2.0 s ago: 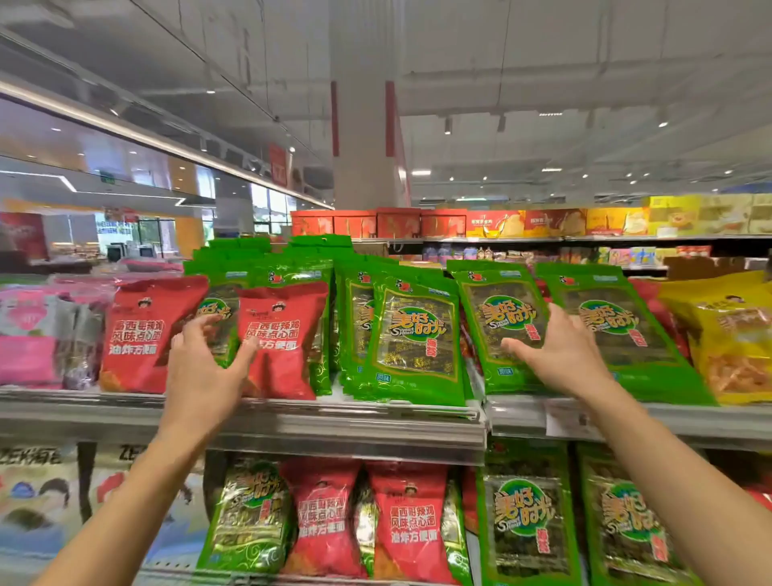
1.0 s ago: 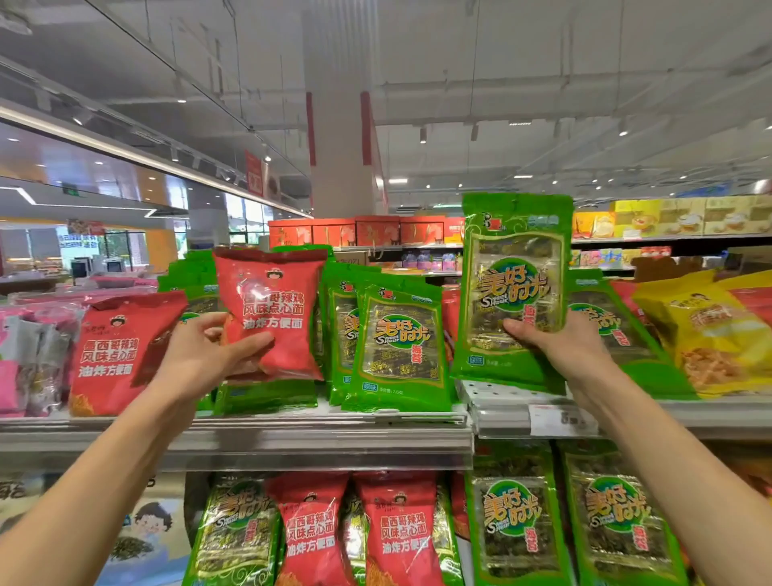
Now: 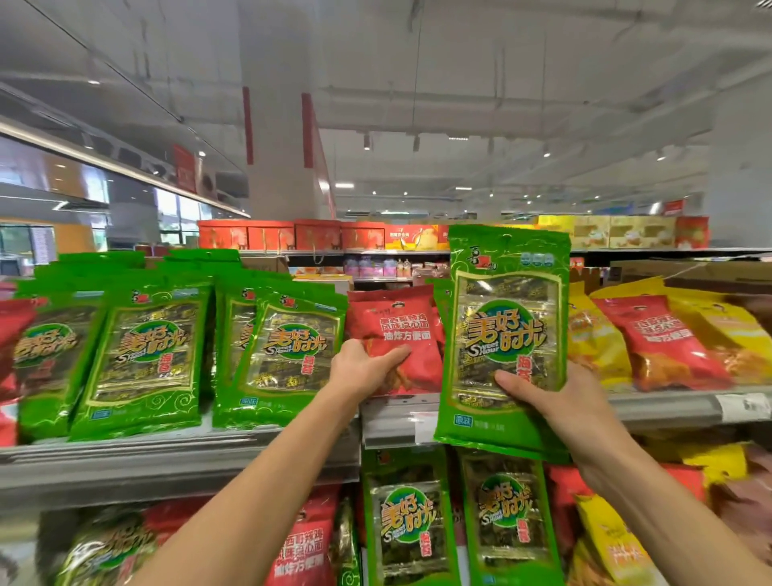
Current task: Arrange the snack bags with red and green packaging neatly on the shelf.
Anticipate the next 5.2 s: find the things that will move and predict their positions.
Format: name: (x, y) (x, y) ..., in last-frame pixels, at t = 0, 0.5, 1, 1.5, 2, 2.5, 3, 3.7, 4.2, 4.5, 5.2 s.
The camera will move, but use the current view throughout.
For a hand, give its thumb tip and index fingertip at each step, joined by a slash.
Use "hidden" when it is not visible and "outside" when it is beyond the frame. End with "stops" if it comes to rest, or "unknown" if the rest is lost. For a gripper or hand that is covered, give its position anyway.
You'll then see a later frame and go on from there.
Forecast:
green seaweed pack: (504, 341) (349, 291) (148, 335) (146, 357) (155, 355) stops
red noodle snack bag: (10, 369) (10, 369) (10, 369) (10, 369) outside (35, 310) (347, 305) (401, 324) (395, 332) (473, 322) (505, 312)
green seaweed pack: (442, 312) (442, 312) (442, 312) (442, 312) (442, 312) (442, 312) (442, 312) (521, 335) (518, 295) (649, 265) (696, 330)
left hand: (413, 346)/(393, 355) (235, 372)/(252, 383) (72, 481)/(67, 440) outside outside (38, 343)/(35, 321) (391, 339)/(372, 322) (453, 348)/(424, 332) (441, 350)/(406, 338) (516, 341)/(484, 327) (543, 326)/(512, 319)
right hand: (496, 377)/(505, 361) (328, 334)/(343, 317) (113, 357)/(193, 348) (114, 387)/(219, 348) (123, 388)/(194, 370) (185, 354)/(229, 336) (526, 322)/(534, 328) (489, 348)/(518, 355) (496, 324)/(500, 314) (600, 303)/(612, 296) (659, 363)/(661, 350)

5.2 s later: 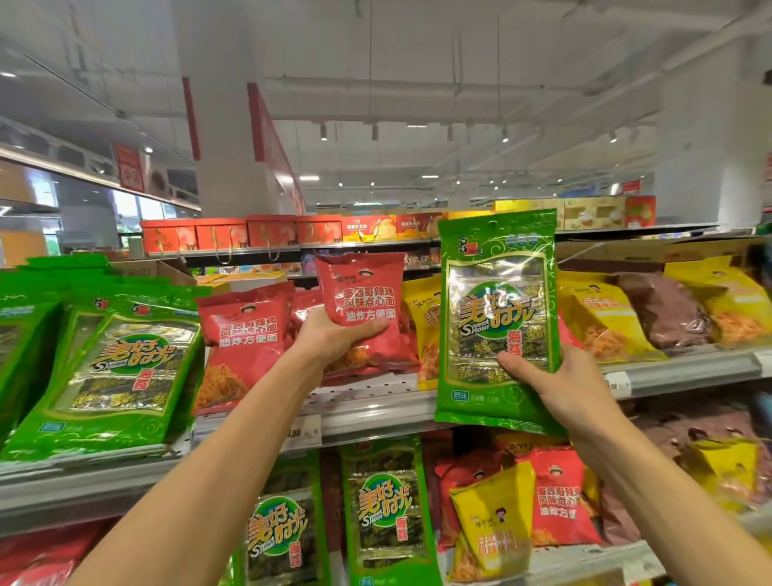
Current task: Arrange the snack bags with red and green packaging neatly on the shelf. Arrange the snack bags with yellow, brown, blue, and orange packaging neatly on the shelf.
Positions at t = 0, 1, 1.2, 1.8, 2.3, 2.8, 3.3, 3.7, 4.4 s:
red noodle snack bag: (364, 308) (358, 329) stops
green seaweed pack: (498, 320) (333, 321) (202, 326) outside outside outside outside hidden hidden
yellow snack bag: (423, 329) (423, 329) (423, 329) (423, 329) (423, 329) (423, 329) (423, 329) (423, 329) (453, 328)
red noodle snack bag: (567, 336) (567, 336) (567, 336) (567, 336) (567, 336) (567, 336) (567, 336) (567, 336) (532, 328)
left hand: (388, 322)/(370, 315) (209, 392)/(203, 387) (11, 458)/(14, 443) outside outside outside (93, 421)/(91, 400) (409, 348)/(406, 342) (483, 327)/(449, 350)
right hand: (499, 353)/(505, 339) (328, 367)/(337, 350) (187, 376)/(200, 362) outside outside outside (173, 381)/(183, 390) (484, 355)/(492, 359) (513, 335)/(523, 330)

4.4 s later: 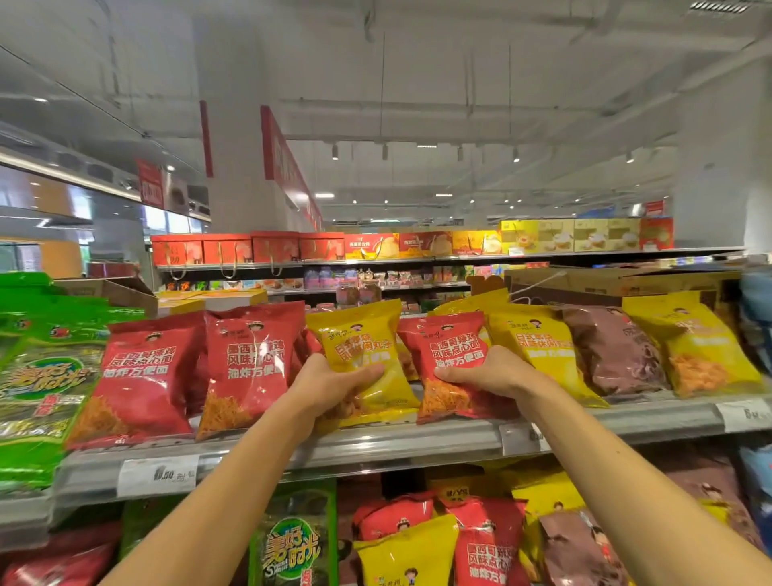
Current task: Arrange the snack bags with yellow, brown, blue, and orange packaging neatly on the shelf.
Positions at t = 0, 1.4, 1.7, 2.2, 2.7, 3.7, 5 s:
yellow snack bag: (364, 362) (438, 352) (468, 352) stops
red noodle snack bag: (456, 365) (509, 341) (404, 336) (347, 366) stops
brown chocolate snack bag: (613, 350) (613, 350) (613, 350) (613, 350) (613, 350) (627, 343) (713, 333)
yellow snack bag: (690, 342) (690, 342) (690, 342) (690, 342) (690, 342) (747, 339) outside
left hand: (388, 365)/(362, 386) (435, 348)/(415, 364) (329, 436)/(316, 429) (312, 454)/(297, 424) (394, 435)/(384, 413) (677, 341)/(592, 352) (748, 354)/(713, 335)
right hand: (431, 373)/(448, 367) (488, 368)/(509, 347) (376, 361)/(402, 339) (321, 386)/(351, 372) (411, 375)/(430, 376) (712, 351)/(722, 336) outside

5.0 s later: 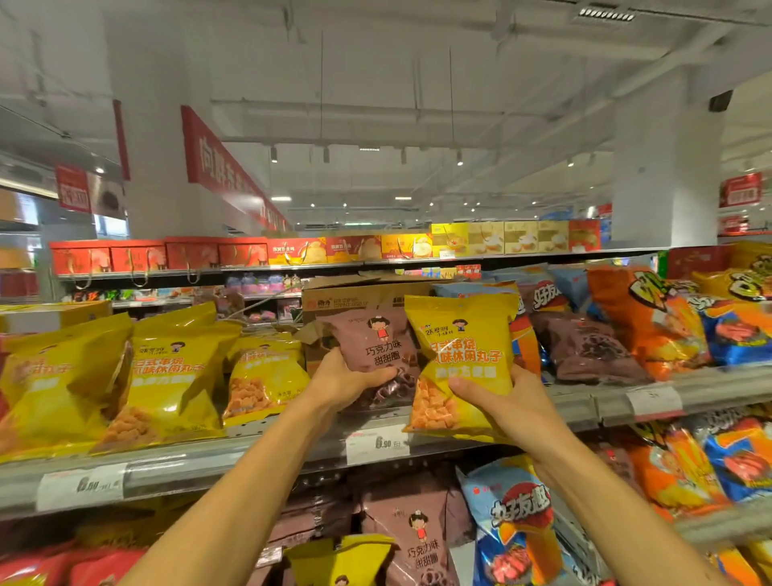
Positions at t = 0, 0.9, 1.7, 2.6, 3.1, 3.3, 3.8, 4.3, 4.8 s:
brown chocolate snack bag: (376, 353) (403, 359) stops
yellow snack bag: (461, 365) (293, 341) (280, 365) (230, 370) stops
blue chip bag: (513, 317) (513, 317) (513, 317) (513, 317) (502, 340) (496, 340) (497, 330) (589, 328) (596, 328)
brown chocolate snack bag: (587, 348) (587, 348) (587, 348) (587, 348) (585, 349) (580, 346) (605, 320) (715, 304) (719, 313)
left hand: (396, 376)/(381, 355) (213, 471)/(198, 450) (247, 453)/(225, 432) (540, 363)/(505, 357) (534, 356)/(517, 369) (525, 354)/(506, 356) (523, 340)/(506, 345) (617, 337)/(597, 351) (627, 340)/(618, 353)
right hand: (452, 383)/(461, 370) (267, 368)/(295, 348) (261, 390)/(303, 383) (642, 356)/(648, 357) (568, 339)/(585, 344) (562, 349)/(585, 347) (608, 338)/(610, 306) (714, 322)/(714, 295) (719, 332)/(723, 302)

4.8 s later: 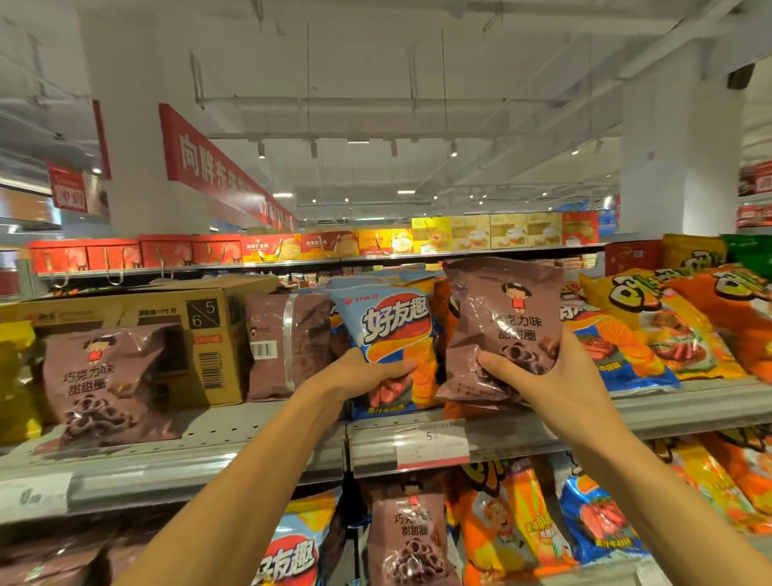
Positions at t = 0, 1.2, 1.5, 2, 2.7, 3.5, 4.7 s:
brown chocolate snack bag: (504, 331) (269, 367) stops
orange potato stick bag: (444, 317) (444, 317) (444, 317) (444, 317) (503, 340) (592, 324) (595, 334)
blue chip bag: (613, 348) (613, 348) (613, 348) (613, 348) (596, 348) (740, 308) (473, 341)
left hand: (416, 362)/(403, 378) (223, 476)/(202, 448) (315, 444)/(304, 421) (508, 364)/(480, 343) (533, 344)/(484, 353) (621, 334)/(583, 338) (464, 425)/(451, 424)
right hand: (479, 359)/(514, 317) (213, 406)/(300, 370) (308, 383)/(338, 363) (626, 345)/(633, 345) (572, 344)/(618, 347) (733, 323)/(727, 317) (461, 360)/(478, 338)

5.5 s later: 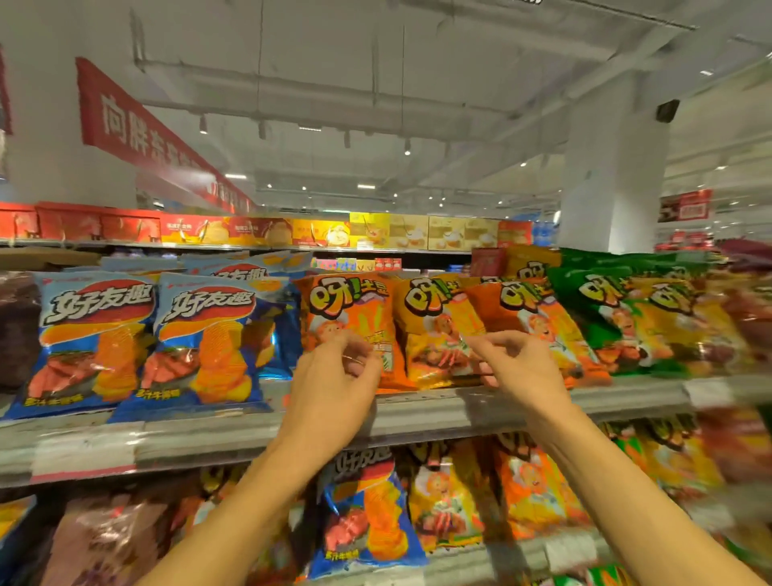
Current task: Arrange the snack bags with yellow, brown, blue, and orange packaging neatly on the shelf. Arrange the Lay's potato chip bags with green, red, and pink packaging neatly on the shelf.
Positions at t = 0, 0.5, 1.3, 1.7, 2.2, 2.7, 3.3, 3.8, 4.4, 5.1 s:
yellow potato stick bag: (440, 329) (455, 326) (507, 317) (548, 321) (555, 323) (562, 325) stops
orange potato stick bag: (537, 326) (491, 339) (585, 298) (623, 317) (533, 295) (426, 335) stops
green potato stick bag: (613, 320) (613, 320) (613, 320) (613, 320) (613, 320) (613, 320) (613, 320) (613, 320) (597, 307) (671, 314)
yellow potato stick bag: (688, 324) (688, 324) (688, 324) (688, 324) (688, 324) (688, 324) (688, 324) (688, 324) (684, 314) outside
left hand: (379, 349)/(376, 352) (483, 326)/(459, 339) (540, 332)/(503, 329) (591, 332)/(525, 331) (471, 366)/(442, 375) (441, 411)/(410, 402) (571, 364)/(564, 353) (669, 320)/(595, 302) (644, 318)/(618, 328) (728, 318)/(686, 326)
right hand: (464, 336)/(472, 343) (550, 328)/(548, 329) (641, 304)/(631, 292) (667, 320)/(661, 319) (575, 305)/(571, 292) (434, 332)/(443, 339) (578, 332)/(566, 321) (725, 327)/(726, 312) (700, 328)/(683, 309) outside

